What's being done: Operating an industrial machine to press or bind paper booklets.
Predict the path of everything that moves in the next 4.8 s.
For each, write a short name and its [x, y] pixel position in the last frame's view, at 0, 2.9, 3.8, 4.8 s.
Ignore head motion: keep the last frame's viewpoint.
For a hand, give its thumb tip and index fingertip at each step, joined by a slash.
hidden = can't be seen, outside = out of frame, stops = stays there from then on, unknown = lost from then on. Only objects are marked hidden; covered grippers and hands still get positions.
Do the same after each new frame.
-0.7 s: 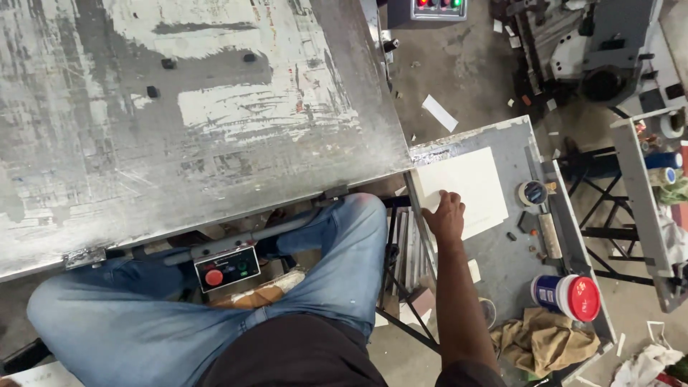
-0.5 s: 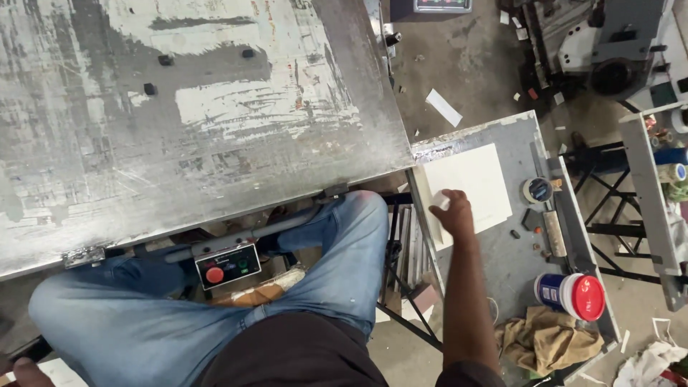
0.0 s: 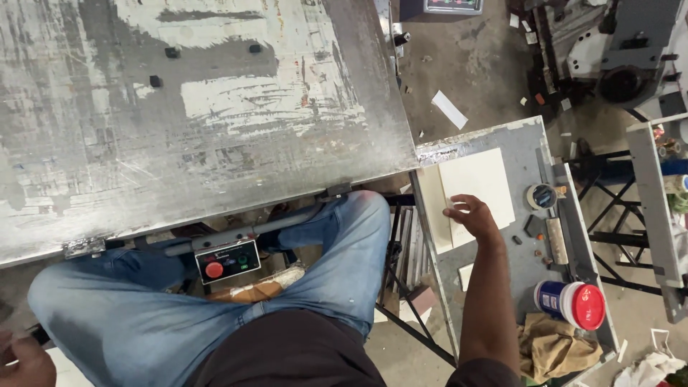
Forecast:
cream weekly planner sheets: [473, 196] [256, 137] [248, 158] [235, 158]
left hand: [41, 333]/[28, 329] [210, 192]/[219, 184] [175, 181]/[166, 162] [169, 186]/[168, 173]
right hand: [446, 213]/[453, 200] [302, 174]/[311, 168] [300, 164]/[304, 141] [304, 150]/[301, 135]

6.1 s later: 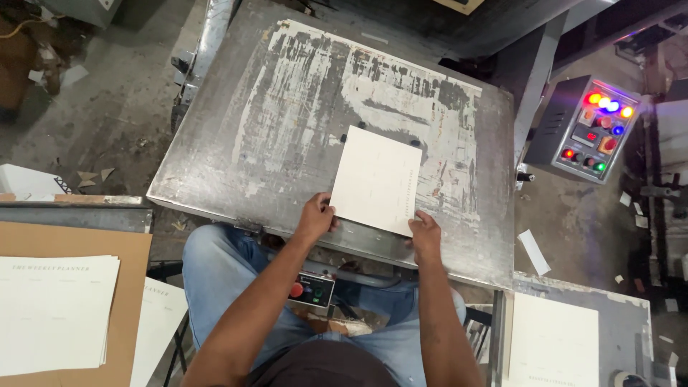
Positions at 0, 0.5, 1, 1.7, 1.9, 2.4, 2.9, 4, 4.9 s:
cream weekly planner sheets: [376, 180] [371, 174] [387, 165] [415, 137] [448, 142] [448, 142] [448, 142] [448, 142] [430, 178]
left hand: [333, 207]/[334, 197] [334, 216]/[331, 197] [327, 300]/[326, 295] [321, 311]/[324, 304] [328, 305]/[326, 297] [341, 293]/[341, 283] [399, 265]/[405, 239] [343, 277]/[342, 270] [338, 227]/[334, 199]
right hand: [410, 220]/[415, 213] [412, 216]/[413, 209] [406, 216]/[410, 209] [399, 207]/[415, 191] [399, 198]/[419, 184] [402, 220]/[413, 203] [410, 242]/[378, 227] [360, 274]/[361, 266] [424, 215]/[421, 215]

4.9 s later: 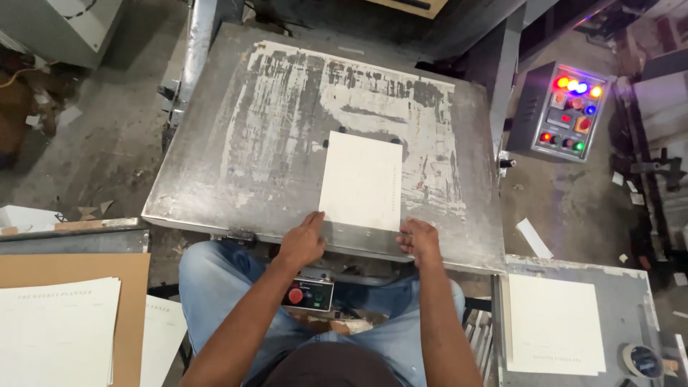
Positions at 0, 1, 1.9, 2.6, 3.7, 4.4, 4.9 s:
cream weekly planner sheets: [362, 181] [337, 222] outside hidden hidden [29, 365] [29, 365]
cream weekly planner sheets: [556, 324] [556, 324] [556, 324] [556, 324] [579, 328] [501, 252] [315, 264]
left hand: [325, 240]/[320, 212] [313, 243]/[311, 242] [63, 367]/[57, 368] [220, 246]/[222, 249] [214, 293]/[205, 291] [320, 291]/[324, 282] [320, 285]/[329, 286]
right hand: [410, 221]/[408, 221] [396, 262]/[393, 259] [358, 258]/[355, 251] [452, 293]/[457, 287] [526, 345]/[535, 335] [505, 294]/[508, 288] [362, 308]/[361, 295]

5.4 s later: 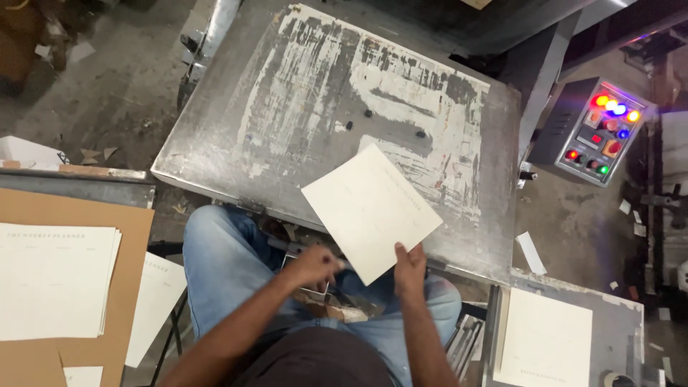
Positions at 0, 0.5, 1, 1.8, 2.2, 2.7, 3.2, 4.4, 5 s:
cream weekly planner sheets: [372, 213] [386, 190] [388, 199] [401, 186] [386, 185] [380, 174] [381, 172] [377, 170] [377, 165]
left hand: [340, 261]/[335, 265] [332, 170]/[332, 163] [328, 191]/[330, 179] [340, 161]/[336, 135] [343, 213]/[339, 204] [335, 198]/[336, 187] [337, 207]/[333, 188] [329, 227]/[328, 227] [318, 295]/[320, 285]
right hand: [398, 244]/[405, 228] [419, 219]/[421, 207] [425, 224]/[436, 209] [442, 231]/[438, 226] [412, 230]/[409, 226] [411, 217]/[417, 209] [410, 215]/[413, 206] [409, 207]/[419, 202] [393, 184]/[405, 176]

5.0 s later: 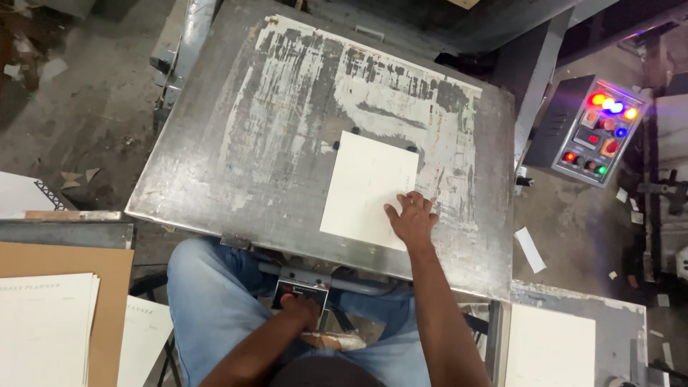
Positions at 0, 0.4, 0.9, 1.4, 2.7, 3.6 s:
cream weekly planner sheets: [370, 189] [371, 199] [415, 119] [415, 119] [415, 119] [383, 199]
left hand: [313, 327]/[315, 314] [308, 326]/[312, 318] [323, 330]/[330, 319] [325, 334]/[330, 325] [328, 310]/[328, 296] [326, 261]/[330, 227]
right hand: [387, 208]/[400, 198] [389, 203]/[410, 188] [418, 220]/[425, 210] [402, 306]/[401, 297] [389, 295]/[388, 282] [417, 228]/[412, 239]

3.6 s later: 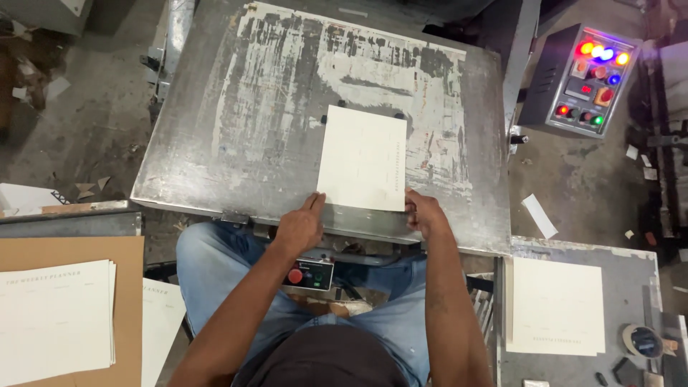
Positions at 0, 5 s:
left hand: [319, 226]/[320, 194] [160, 290]/[151, 279]
right hand: [407, 190]/[403, 202] [529, 322]/[536, 320]

